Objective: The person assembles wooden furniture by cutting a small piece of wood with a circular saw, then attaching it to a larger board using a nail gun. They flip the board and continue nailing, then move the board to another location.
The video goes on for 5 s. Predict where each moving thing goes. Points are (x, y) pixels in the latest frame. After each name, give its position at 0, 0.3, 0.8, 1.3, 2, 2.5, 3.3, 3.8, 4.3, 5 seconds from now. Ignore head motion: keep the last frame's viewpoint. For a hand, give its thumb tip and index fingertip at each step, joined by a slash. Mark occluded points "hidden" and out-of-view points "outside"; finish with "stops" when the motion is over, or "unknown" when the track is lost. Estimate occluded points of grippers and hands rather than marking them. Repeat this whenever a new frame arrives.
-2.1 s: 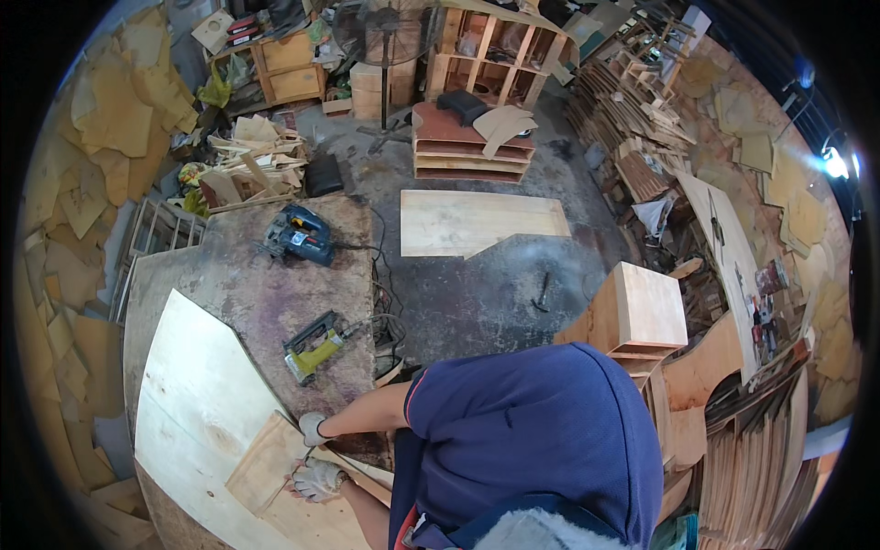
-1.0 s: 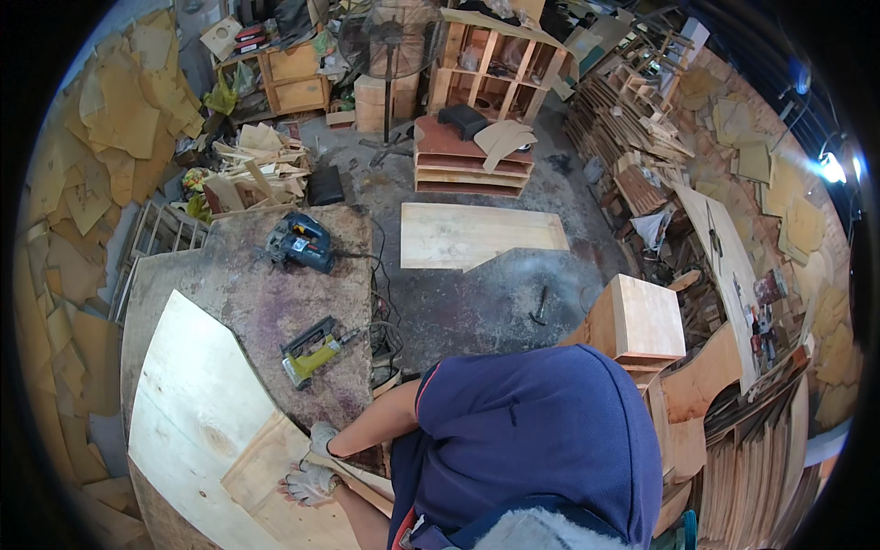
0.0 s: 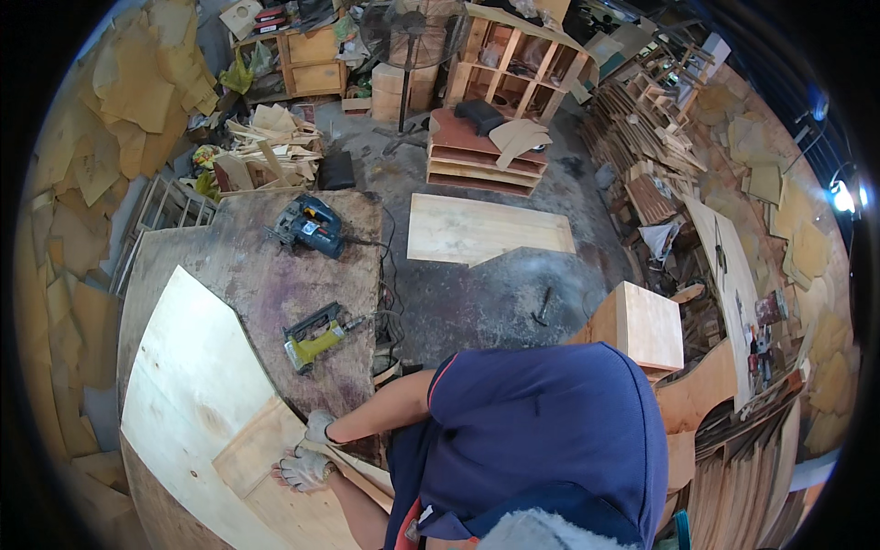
left hand: (288, 453)/(272, 466) (290, 452)/(270, 461) (290, 452)/(270, 462) (295, 453)/(272, 463) (292, 451)/(274, 463) (295, 456)/(278, 466) (305, 439)/(284, 453) (309, 438)/(285, 454) (312, 440)/(284, 454) (304, 439)/(283, 454)
right hand: (308, 434)/(313, 429) (308, 437)/(316, 433) (308, 440)/(316, 433) (309, 445)/(317, 434) (313, 441)/(321, 433) (310, 447)/(315, 436) (257, 425)/(240, 417) (248, 454)/(236, 455) (252, 492)/(244, 495) (251, 491)/(246, 493)

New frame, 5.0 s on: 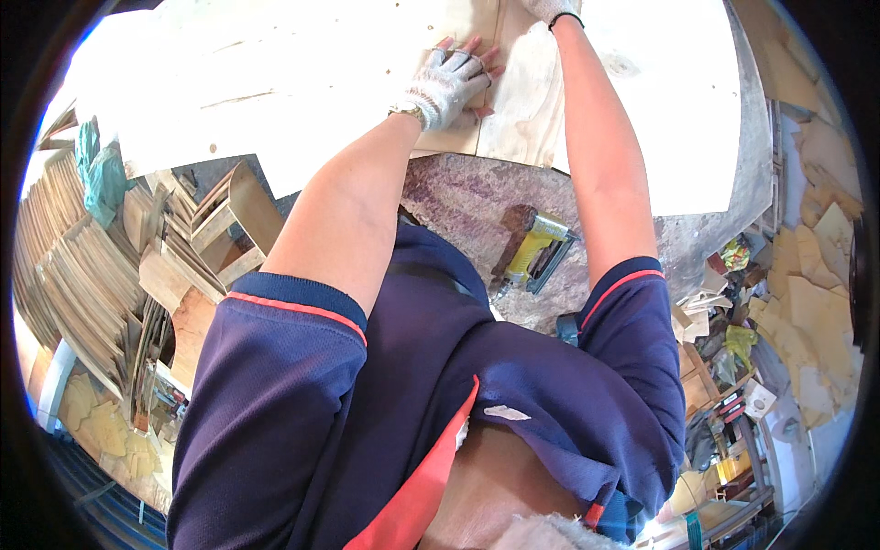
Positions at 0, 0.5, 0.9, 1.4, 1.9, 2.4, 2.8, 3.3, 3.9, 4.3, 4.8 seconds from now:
small rectangular plywood piece: (523, 82) (526, 82) (525, 81) (524, 84) (526, 80) (527, 72) (523, 69) (537, 68) (547, 90) (560, 83) (546, 129)
large shaped plywood board: (282, 69) (282, 69) (282, 69) (282, 69) (282, 69) (282, 69) (282, 69) (282, 69) (275, 69) (299, 52) (367, 29)
left hand: (484, 108)/(499, 70) (479, 112)/(498, 71) (474, 113)/(496, 72) (480, 109)/(496, 72) (472, 118)/(495, 74) (480, 115)/(494, 71) (481, 104)/(497, 63) (484, 84)/(502, 47) (492, 77)/(508, 35) (276, 69)/(234, 70) (236, 166)/(233, 153)
right hand: outside outside outside outside outside (562, 110)/(583, 106) (545, 156)/(551, 157) (562, 140)/(560, 134) (495, 109)/(502, 114) (519, 84)/(510, 94) (581, 136)/(601, 152)

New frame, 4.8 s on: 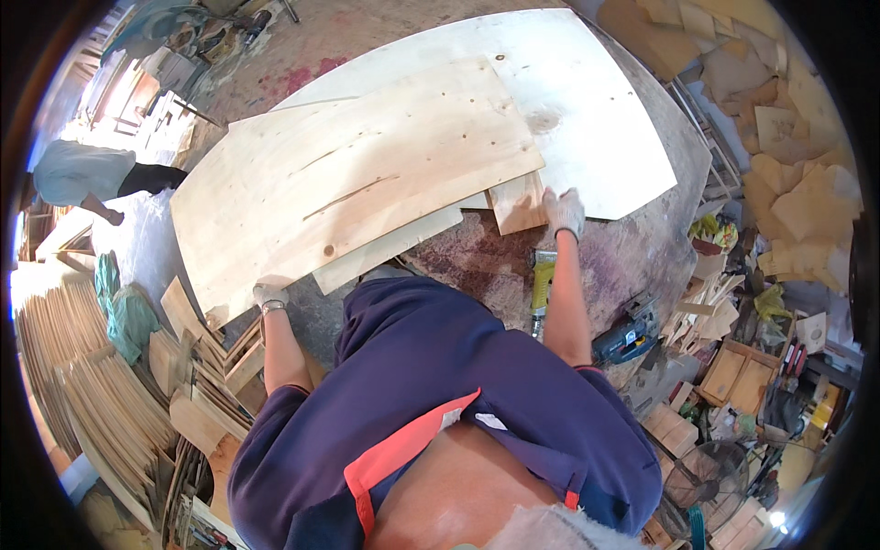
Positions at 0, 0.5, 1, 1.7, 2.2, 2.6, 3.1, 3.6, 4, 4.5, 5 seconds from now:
small rectangular plywood piece: (517, 197) (582, 226) (488, 156) (178, 375) (157, 356) (109, 314) (109, 228) (111, 137) (171, 84) (188, 66) (189, 66)
large shaped plywood board: (360, 168) (349, 158) (325, 172) (238, 241) (267, 167) (252, 142) stops
teal and silver circular saw head: hidden hidden hidden (148, 34) (148, 34) (148, 34) (148, 34) (148, 34) (148, 34) (154, 29) (158, 50)
left hand: (271, 294)/(267, 283) (288, 275)/(281, 270) (273, 279)/(284, 275) (189, 392)/(191, 388) (154, 374)/(158, 369) (109, 305)/(109, 289) (107, 220)/(116, 203) (101, 143)/(125, 123) (172, 101)/(185, 75) (189, 82)/(196, 66) (192, 83)/(200, 63)
right hand: (542, 190)/(563, 196) (637, 245)/(631, 245) (567, 208)/(553, 197) (261, 291)/(273, 306) (281, 212)/(278, 221) (275, 206)/(279, 215) (285, 208)/(306, 220) (170, 137)/(191, 136) (129, 28)/(144, 20) (156, 21)/(165, 16) (146, 66)/(161, 56)

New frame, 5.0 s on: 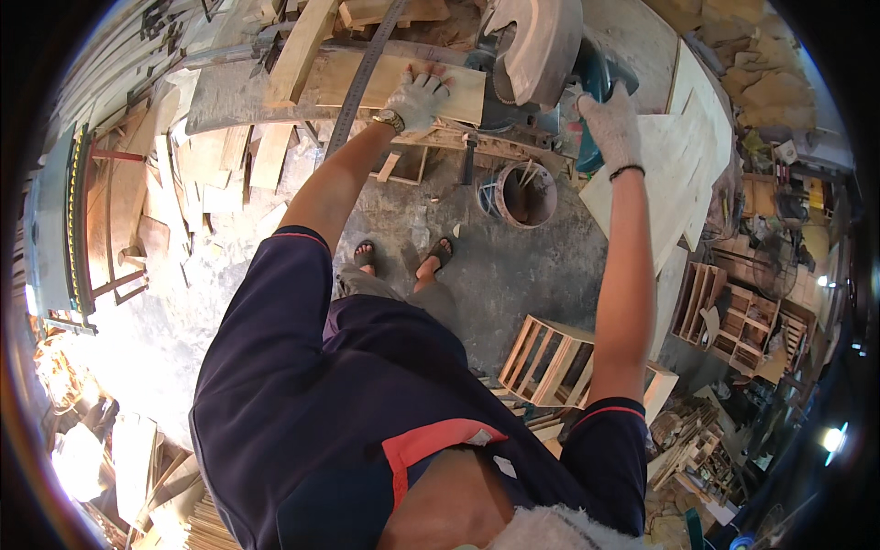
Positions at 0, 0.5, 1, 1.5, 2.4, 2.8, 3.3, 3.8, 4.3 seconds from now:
teal and silver circular saw head: (557, 62) (541, 75) (540, 76) (542, 77) (541, 82) (537, 86) (554, 75) stops
right hand: (581, 95)/(598, 87) (548, 136)/(558, 134) (547, 141)/(562, 132) (545, 143)/(558, 135) (545, 146)/(558, 140) (535, 152)/(552, 146) (561, 130)/(572, 125) stops

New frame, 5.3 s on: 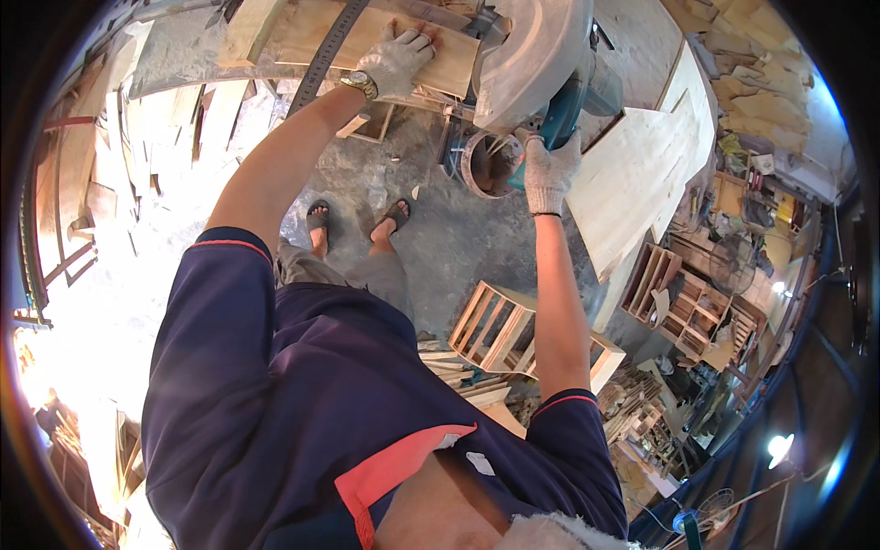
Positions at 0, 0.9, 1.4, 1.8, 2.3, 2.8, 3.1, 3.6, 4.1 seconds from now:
small rectangular plywood piece: (385, 45) (384, 44) (382, 35) (372, 59) (495, 240) (573, 300) (601, 291) (634, 293) (653, 292)
teal and silver circular saw head: (545, 71) (535, 65) (532, 65) (580, 25) outside stops
left hand: (413, 79)/(436, 40) (422, 72)/(439, 37) (415, 69)/(438, 33) (409, 90)/(418, 66) (459, 236)/(464, 222) (572, 294)/(577, 287) (601, 287)/(601, 279) (633, 293)/(632, 285) (652, 298)/(652, 290)
right hand: (534, 137)/(551, 129) (518, 134)/(536, 127) (516, 127)/(537, 124) (636, 63)/(628, 68) (524, 261)/(535, 245) (597, 306)/(601, 303) (618, 297)/(619, 300) (645, 302)/(641, 301) (661, 304)/(654, 300)

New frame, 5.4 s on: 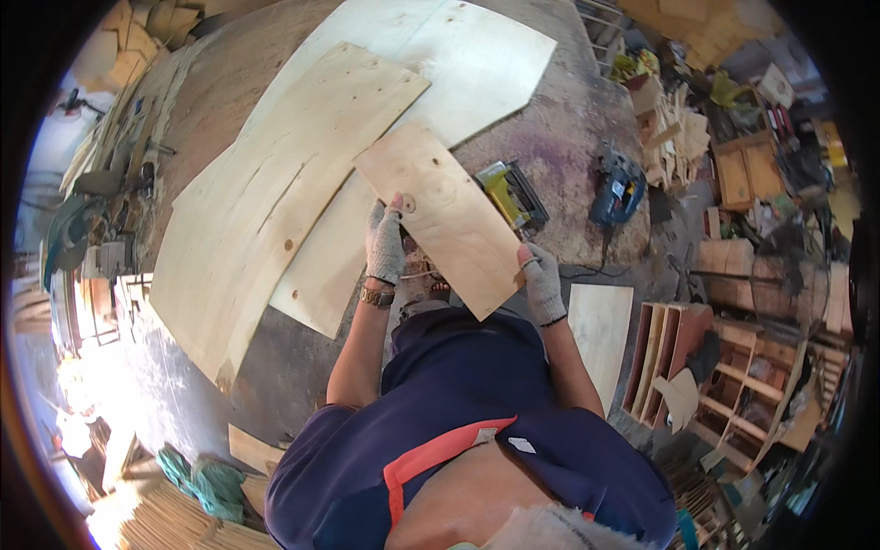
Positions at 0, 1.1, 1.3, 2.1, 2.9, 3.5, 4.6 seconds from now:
small rectangular plywood piece: (443, 217) (423, 64) (425, 74) (444, 93) (440, 91) (440, 91) (445, 80)
large shaped plywood board: (268, 186) (297, 189) (308, 191) (320, 182) (316, 175) stops
left hand: (396, 193)/(403, 189) (340, 82)/(322, 73) (357, 88)/(341, 78) (437, 109)/(426, 85) (437, 106)/(424, 85) (438, 106)/(424, 85) (448, 120)/(439, 98)
right hand: (521, 246)/(514, 261) (472, 70)/(470, 66) (476, 82)/(474, 76) (482, 139)/(478, 106) (483, 138)/(478, 106) (484, 138)/(479, 106) (395, 67)/(391, 59)

